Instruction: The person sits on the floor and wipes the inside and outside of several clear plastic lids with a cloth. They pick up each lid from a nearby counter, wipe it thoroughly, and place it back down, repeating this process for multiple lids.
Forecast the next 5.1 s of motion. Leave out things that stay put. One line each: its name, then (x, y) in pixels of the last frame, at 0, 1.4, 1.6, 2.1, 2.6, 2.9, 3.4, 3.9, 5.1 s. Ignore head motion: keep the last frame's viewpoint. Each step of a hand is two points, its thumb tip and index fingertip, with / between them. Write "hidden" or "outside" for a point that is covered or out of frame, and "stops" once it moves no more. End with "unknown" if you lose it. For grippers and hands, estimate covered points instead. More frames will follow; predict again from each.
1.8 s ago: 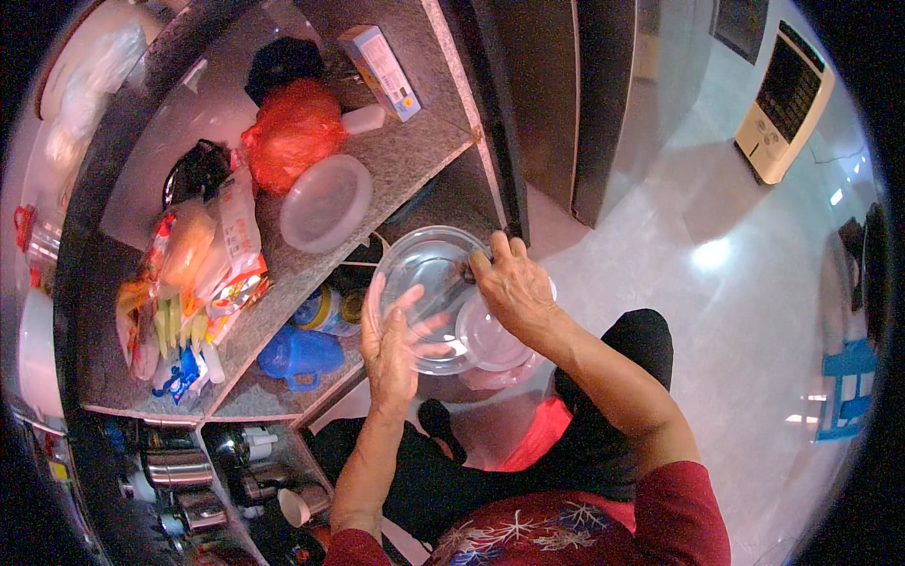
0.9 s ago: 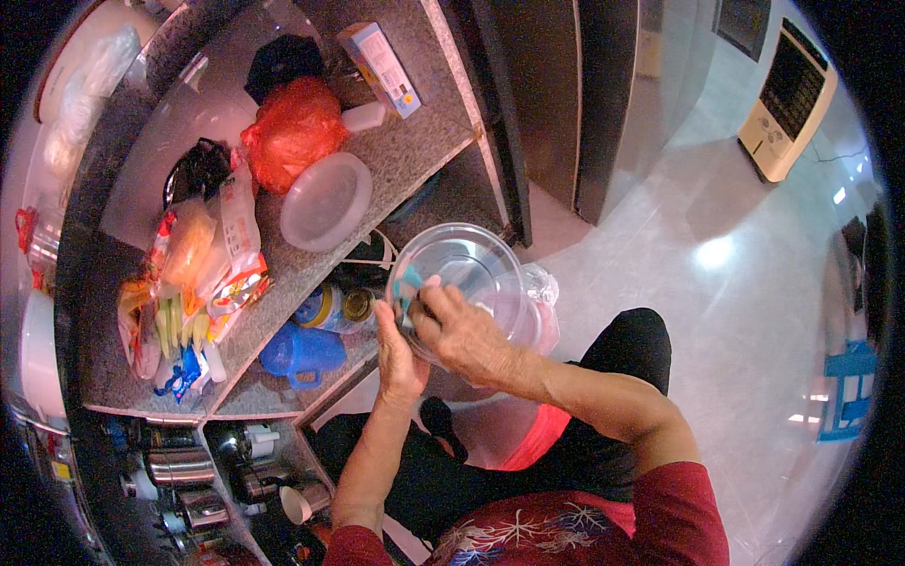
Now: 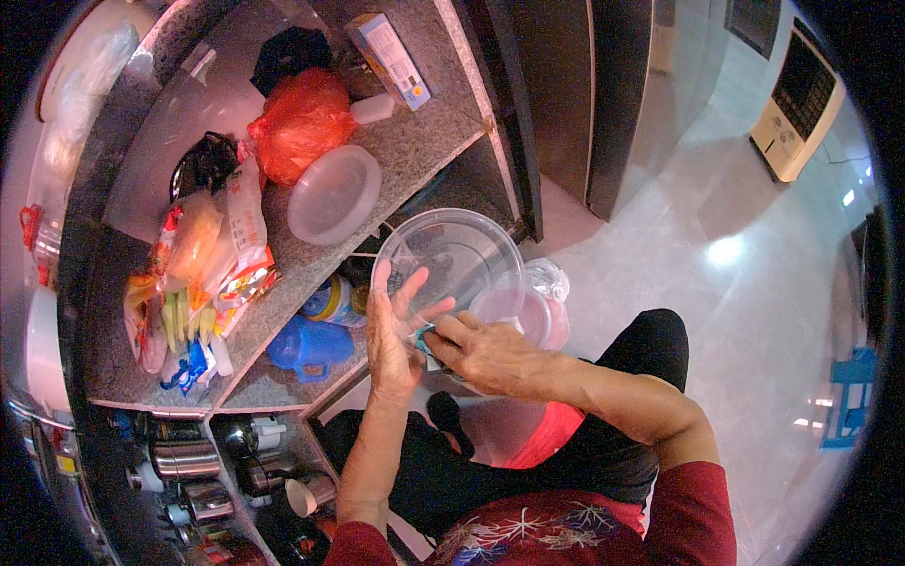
clear round plastic lid: (448, 283) (433, 274) (450, 253) (435, 302) (461, 285) (456, 311) (460, 300) (466, 306) (453, 293)
teal, pink and gray cloth: (428, 340) (508, 251) (518, 230) (435, 334) (408, 321) (455, 237) (424, 256) (493, 233) (433, 246)
left hand: (373, 289)/(388, 264) (391, 296)/(377, 269) (408, 294)/(380, 276) (419, 295)/(412, 276) (467, 332)/(444, 289) (474, 346)/(444, 280) (464, 346)/(446, 294) (462, 351)/(437, 279) (435, 325)/(420, 275)
right hand: (455, 363)/(438, 340) (498, 243)/(492, 233) (514, 236)/(512, 225) (469, 357)/(452, 347) (453, 329)/(417, 305) (474, 252)/(454, 225) (453, 279)/(435, 255) (491, 239)/(495, 226) (457, 277)/(440, 236)

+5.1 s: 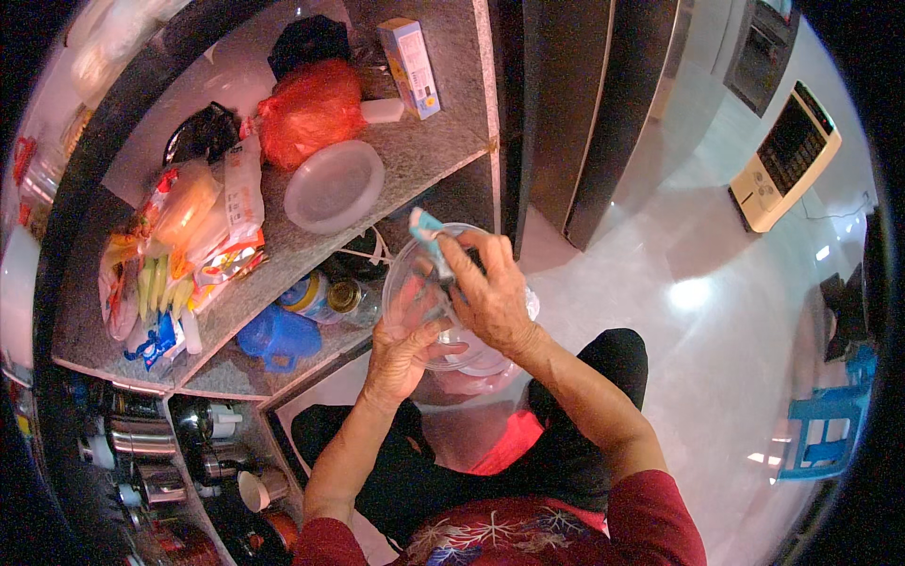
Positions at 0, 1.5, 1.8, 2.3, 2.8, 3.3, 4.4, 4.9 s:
clear round plastic lid: (445, 294) (437, 303) (442, 296) (450, 303) (423, 282) (414, 272) (453, 295) (493, 330)
teal, pink and gray cloth: (436, 246) (440, 237) (475, 242) (428, 263) (399, 335) (471, 318) (448, 320) (518, 253)
left hand: (425, 323)/(414, 273) (422, 337)/(411, 287) (430, 335)/(424, 284) (439, 338)/(428, 292) (367, 291)/(395, 263) (362, 289)/(372, 262) (419, 295)/(424, 278) (483, 373)/(494, 355)
right hand: (452, 279)/(445, 238) (459, 284)/(444, 241) (479, 269)/(482, 229) (449, 304)/(435, 267) (434, 355)/(396, 337) (483, 332)/(459, 327) (477, 332)/(457, 318) (540, 274)/(525, 245)

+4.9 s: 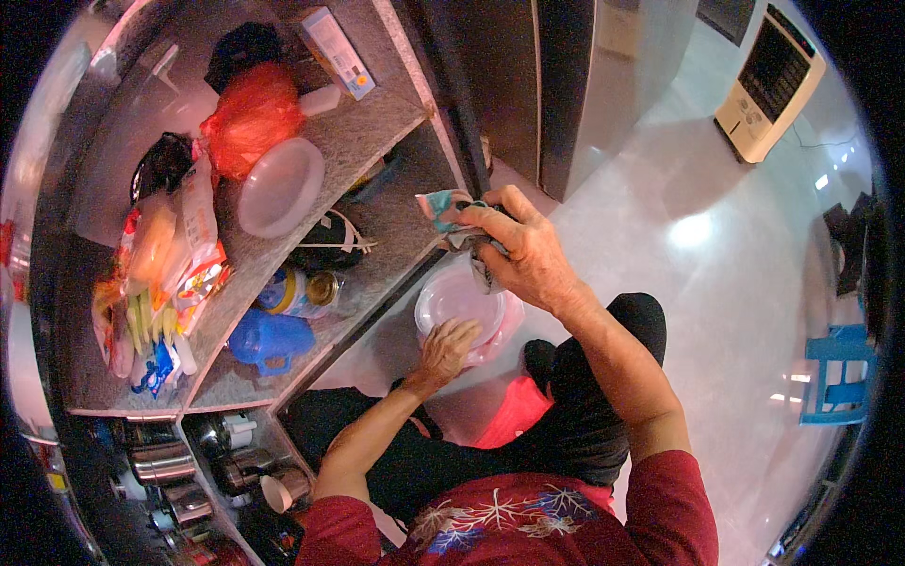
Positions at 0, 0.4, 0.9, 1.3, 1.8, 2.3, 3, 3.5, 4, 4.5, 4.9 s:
clear round plastic lid: (280, 187) (280, 187) (280, 187) (280, 187) (280, 187) (279, 187) (278, 190) (275, 191) (269, 197) (272, 194) (262, 199)
teal, pink and gray cloth: (458, 222) (464, 221) (448, 216) (448, 221) (433, 229) (429, 229) (422, 232) (415, 234) (409, 236) (403, 240) (400, 241)
left hand: (469, 346)/(477, 326) (471, 362)/(481, 333) (480, 349)/(486, 319) (316, 228)/(295, 205) (286, 220)/(288, 211) (281, 215)/(283, 208) (286, 219)/(286, 215) (289, 215)/(285, 214) (293, 211)/(279, 212) (290, 214)/(287, 219) (270, 202)/(266, 201)
right hand: (488, 241)/(462, 212) (494, 241)/(467, 212) (481, 242)/(454, 209) (478, 245)/(448, 213) (464, 254)/(435, 221) (458, 255)/(428, 224) (453, 257)/(420, 227) (449, 260)/(414, 230) (445, 262)/(410, 233) (439, 266)/(403, 239) (429, 264)/(401, 242)

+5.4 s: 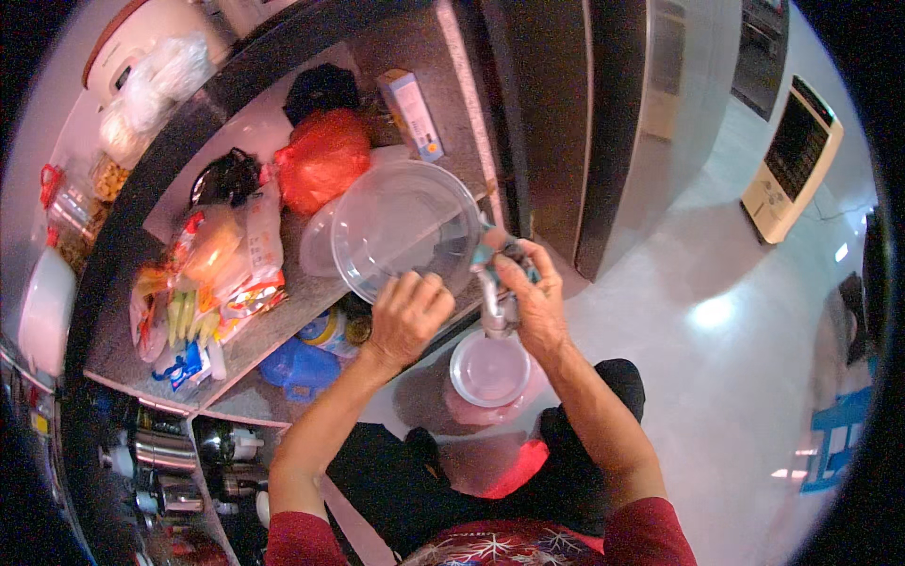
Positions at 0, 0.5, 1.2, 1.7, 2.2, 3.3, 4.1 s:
clear round plastic lid: (406, 233) (446, 278) (460, 301) (462, 313) (457, 287) (453, 304) (468, 312)
teal, pink and gray cloth: (498, 269) (513, 285) (458, 291) (490, 250) (455, 311) (476, 264) (492, 254)
left hand: (441, 304)/(437, 303) (404, 286)/(381, 254) (423, 311)/(426, 284) (431, 314)/(438, 290) (402, 300)/(417, 275) (394, 309)/(417, 289) (419, 310)/(441, 288)
right hand: (497, 259)/(501, 246) (502, 270)/(495, 274) (449, 304)/(468, 256) (493, 274)/(491, 254) (438, 353)/(422, 310) (444, 327)/(430, 296) (477, 265)/(483, 235)

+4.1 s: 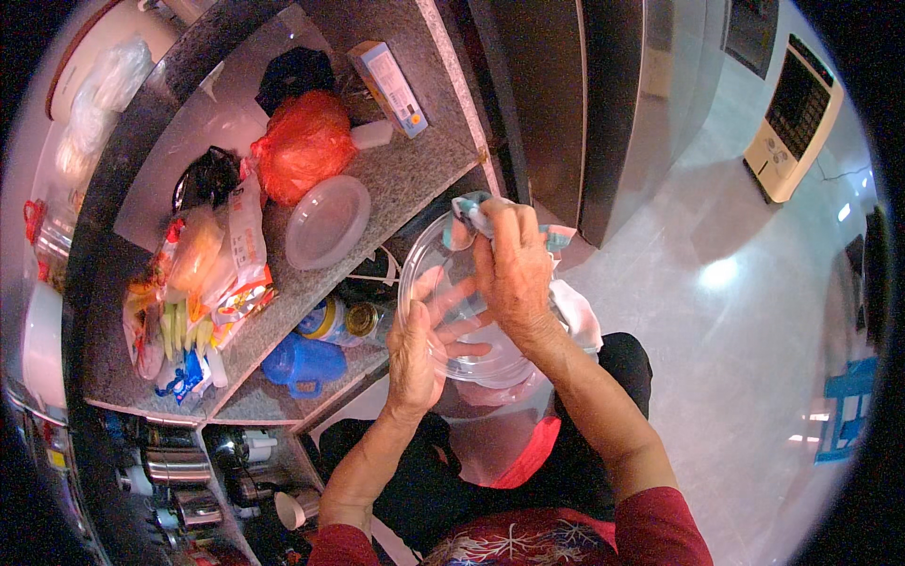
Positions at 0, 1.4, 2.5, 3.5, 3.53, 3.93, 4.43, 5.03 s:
clear round plastic lid: (467, 296) (438, 260) (430, 271) (468, 300) (464, 300) (432, 288) (442, 277) (473, 284)
teal, pink and gray cloth: (488, 229) (417, 302) (414, 330) (452, 216) (464, 213) (475, 268) (445, 288) (519, 265)
left hand: (411, 300)/(435, 271) (372, 287)/(379, 256) (367, 287)/(371, 260) (419, 298)/(407, 264) (420, 299)/(410, 265) (390, 291)/(374, 267) (415, 297)/(394, 258) (454, 319)/(449, 294)
right hand: (472, 244)/(475, 210) (435, 343)/(422, 306) (461, 356)/(446, 344) (465, 273)/(467, 234) (474, 265)/(478, 229) (491, 320)/(492, 308) (478, 334)/(478, 327) (512, 268)/(524, 244)

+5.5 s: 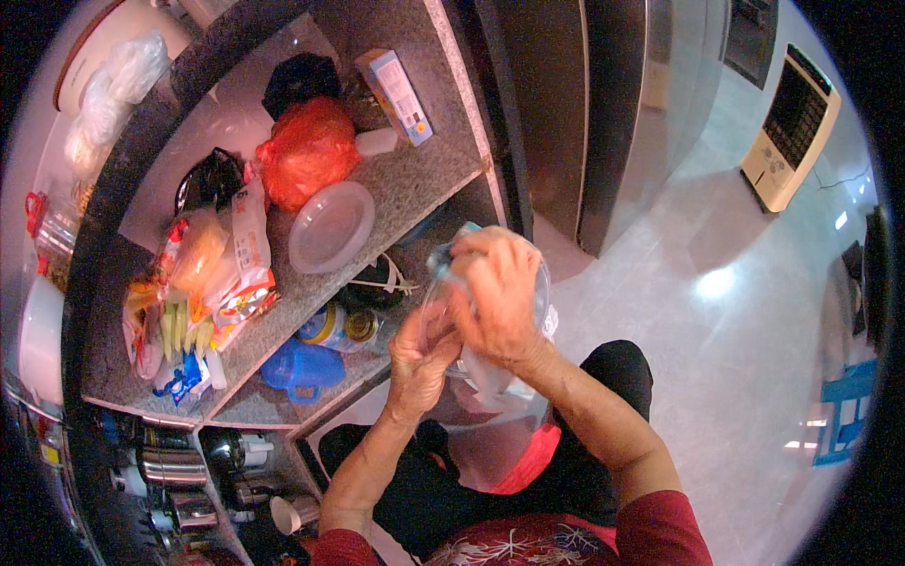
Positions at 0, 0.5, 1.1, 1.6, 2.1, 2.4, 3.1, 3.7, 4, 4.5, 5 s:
clear round plastic lid: (486, 294) (476, 294) (451, 289) (456, 294) (452, 331) (457, 302) (445, 290) (413, 280) (419, 273) (428, 279) (451, 299)
teal, pink and gray cloth: (455, 255) (414, 271) (459, 235) (421, 241) (476, 342) (398, 281) (389, 277) (464, 308) (369, 279) (478, 314) (410, 232)
left hand: (460, 335)/(449, 300) (441, 341)/(427, 302) (404, 309)/(416, 277) (394, 316)/(414, 284) (449, 344)/(445, 294) (440, 346)/(421, 288) (355, 308)/(408, 280) (396, 309)/(365, 266) (363, 300)/(377, 267) (392, 316)/(380, 265) (438, 335)/(415, 278)
right hand: (451, 282)/(458, 266) (418, 344)/(410, 319) (437, 295)/(437, 255) (416, 314)/(403, 274) (445, 293)/(429, 265) (422, 349)/(405, 327) (400, 349)/(383, 309) (462, 280)/(473, 236) (411, 347)/(387, 305) (489, 236)/(490, 211) (429, 303)/(415, 261)

